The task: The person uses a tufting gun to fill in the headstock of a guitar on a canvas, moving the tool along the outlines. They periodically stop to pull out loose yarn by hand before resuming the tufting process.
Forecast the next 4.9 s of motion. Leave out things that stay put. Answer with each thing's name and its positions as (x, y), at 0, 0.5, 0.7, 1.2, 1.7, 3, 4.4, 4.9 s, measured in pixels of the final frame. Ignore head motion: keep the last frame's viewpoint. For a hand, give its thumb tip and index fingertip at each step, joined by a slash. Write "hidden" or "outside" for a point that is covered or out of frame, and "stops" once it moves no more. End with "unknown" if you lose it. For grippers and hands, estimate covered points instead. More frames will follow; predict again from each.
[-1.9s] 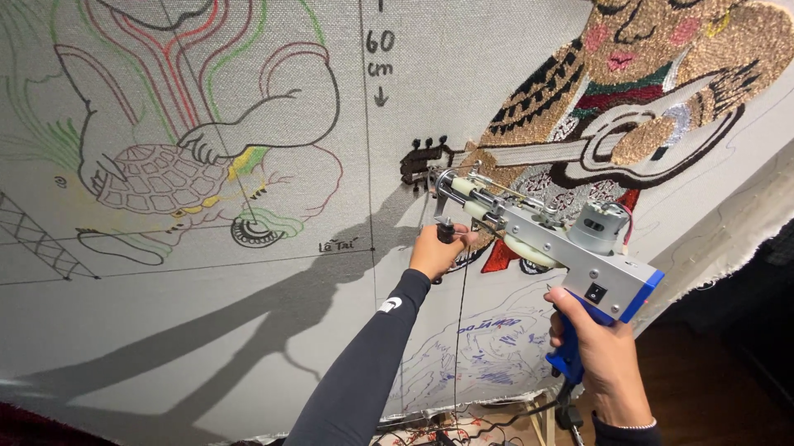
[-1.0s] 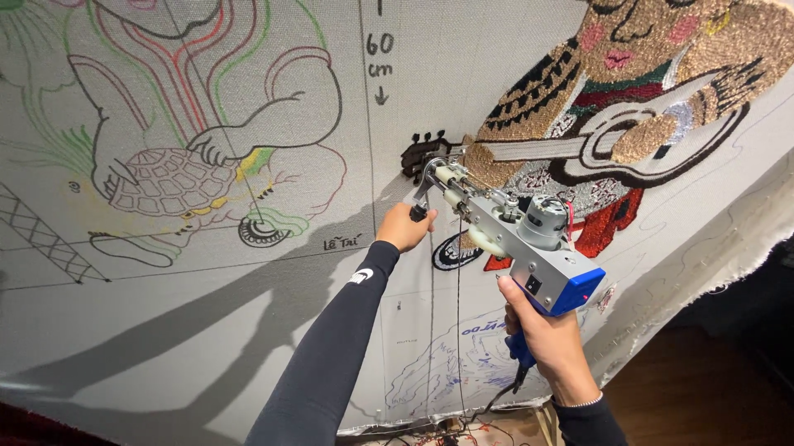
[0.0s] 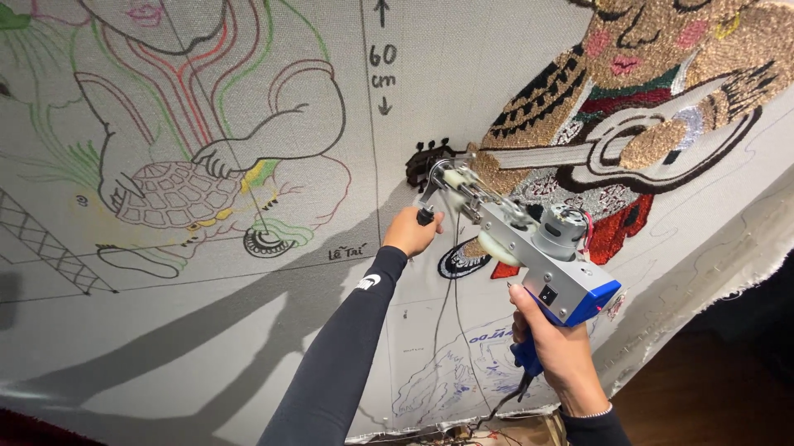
silver and blue tufting gun: (531, 251) (555, 253) (569, 257) (578, 263) (584, 262) (555, 247) (535, 237) (541, 238)
left hand: (443, 216)/(438, 233) (471, 225)/(467, 212) (477, 236)/(478, 224) (488, 235)/(487, 227) (491, 242)/(492, 246) (483, 231)/(478, 233) (465, 209)/(463, 213) (465, 210)/(465, 212)
right hand: (515, 290)/(521, 301) (545, 296)/(546, 299) (566, 303)/(566, 305) (575, 310)/(573, 314) (578, 308)/(576, 311) (545, 292)/(549, 293) (518, 272)/(524, 278) (525, 276)/(529, 282)

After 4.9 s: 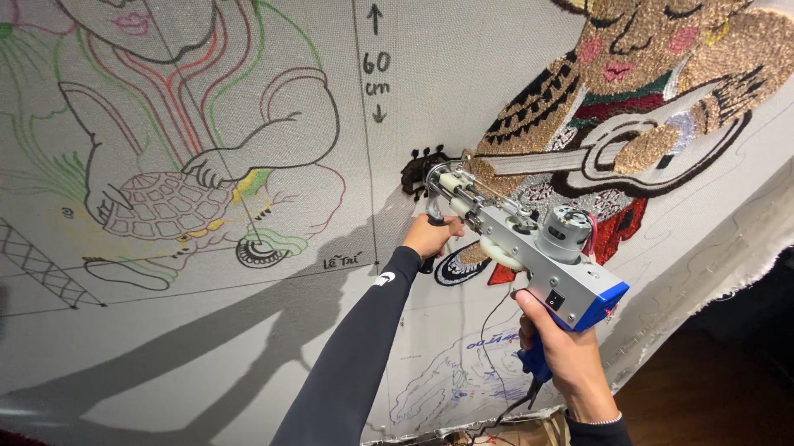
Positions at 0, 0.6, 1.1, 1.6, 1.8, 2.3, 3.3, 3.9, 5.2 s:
silver and blue tufting gun: (537, 254) (590, 269) (604, 272) (590, 272) (590, 272) (557, 261) (539, 252) (540, 254) (592, 270)
left hand: (460, 223)/(460, 224) (486, 247)/(485, 236) (502, 243)/(500, 250) (493, 251)/(492, 253) (494, 250)/(494, 255) (478, 240)/(478, 238) (462, 226)/(462, 229) (464, 228)/(463, 225) (492, 249)/(490, 245)
right hand: (522, 297)/(526, 302) (592, 324)/(579, 320) (605, 328)/(576, 318) (592, 327)/(579, 327) (590, 324)/(580, 327) (547, 312)/(552, 314) (528, 299)/(527, 306) (527, 299)/(525, 310) (593, 327)/(584, 333)

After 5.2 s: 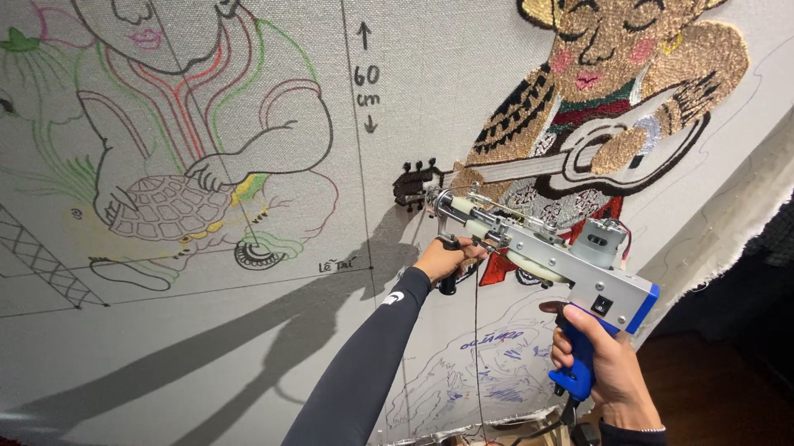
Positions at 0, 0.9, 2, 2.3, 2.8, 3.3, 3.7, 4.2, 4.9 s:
silver and blue tufting gun: (568, 261) (524, 251) (519, 244) (523, 243) (556, 255) (580, 260) (568, 257) (550, 252) (520, 248)
left hand: (476, 247)/(476, 244) (459, 234)/(459, 236) (451, 226)/(450, 223) (452, 226)/(451, 221) (472, 238)/(470, 234) (479, 246)/(485, 244) (486, 249)/(481, 254) (474, 241)/(476, 243) (452, 230)/(451, 229)
right hand: (568, 311)/(561, 319) (513, 294)/(518, 300) (506, 282)/(502, 291) (511, 281)/(511, 287) (557, 300)/(549, 302) (581, 309)/(559, 307) (570, 304)/(565, 312) (543, 296)/(545, 303) (508, 286)/(503, 292)

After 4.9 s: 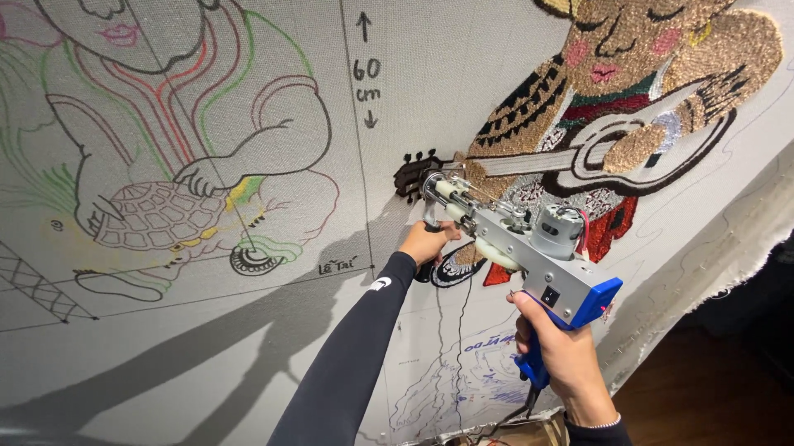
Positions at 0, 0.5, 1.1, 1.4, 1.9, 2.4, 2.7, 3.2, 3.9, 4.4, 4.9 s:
silver and blue tufting gun: (531, 253) (532, 249) (540, 252) (571, 262) (591, 271) (598, 271) (600, 271) (596, 274) (586, 276) (583, 270) (578, 267)
left hand: (458, 232)/(458, 231) (458, 226)/(455, 225) (461, 227)/(459, 222) (476, 242)/(478, 236) (483, 242)/(488, 239) (448, 229)/(432, 218) (436, 195)/(421, 198) (430, 213)/(425, 215) (485, 258)/(481, 246) (487, 260)/(485, 261) (487, 263)/(480, 265)
right hand: (520, 297)/(514, 302) (520, 296)/(520, 305) (529, 298)/(526, 301) (575, 313)/(561, 312) (598, 326)/(571, 321) (606, 324)/(571, 312) (607, 324)/(576, 316) (603, 327)/(583, 322) (597, 329)/(576, 325) (593, 323)/(582, 325) (587, 319)/(574, 319)

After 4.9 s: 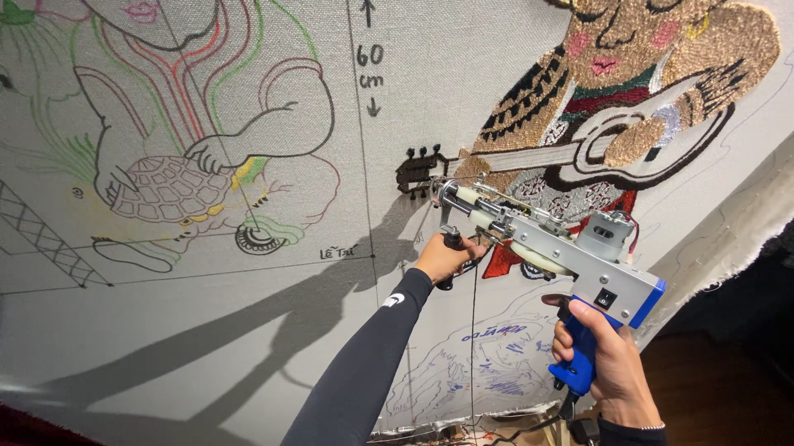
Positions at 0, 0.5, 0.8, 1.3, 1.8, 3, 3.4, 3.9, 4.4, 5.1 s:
silver and blue tufting gun: (571, 255) (554, 249) (526, 242) (525, 242) (524, 239) (560, 251) (600, 252) (599, 255) (589, 251) (535, 240)
left hand: (483, 251)/(477, 253) (478, 239)/(471, 240) (463, 224)/(462, 223) (465, 224)/(459, 219) (459, 225)/(457, 217) (480, 229)/(475, 230) (492, 230)/(500, 235) (492, 237)/(501, 236) (496, 243)/(497, 248) (470, 226)/(466, 226)
right hand: (575, 304)/(563, 305) (550, 296)/(541, 296) (526, 290)/(533, 295) (518, 287)/(522, 298) (514, 286)/(518, 294) (553, 297)/(555, 301) (604, 303)/(594, 306) (603, 306)/(586, 304) (593, 304)/(580, 307) (527, 288)/(532, 291)

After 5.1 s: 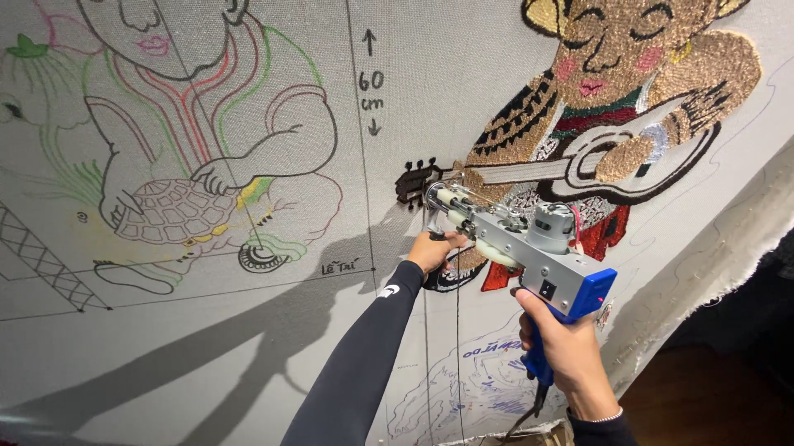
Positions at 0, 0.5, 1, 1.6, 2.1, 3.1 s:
silver and blue tufting gun: (527, 250) (523, 251) (526, 249) (531, 251) (579, 263) (569, 261)
left hand: (464, 238)/(461, 238) (458, 234)/(455, 233) (459, 233)/(456, 231) (461, 232)/(458, 228) (484, 244)/(482, 238) (476, 258)/(480, 253)
right hand: (521, 295)/(526, 299) (515, 293)/(512, 303) (517, 289)/(513, 298) (521, 293)/(515, 300) (585, 310)/(571, 311) (575, 307)/(564, 314)

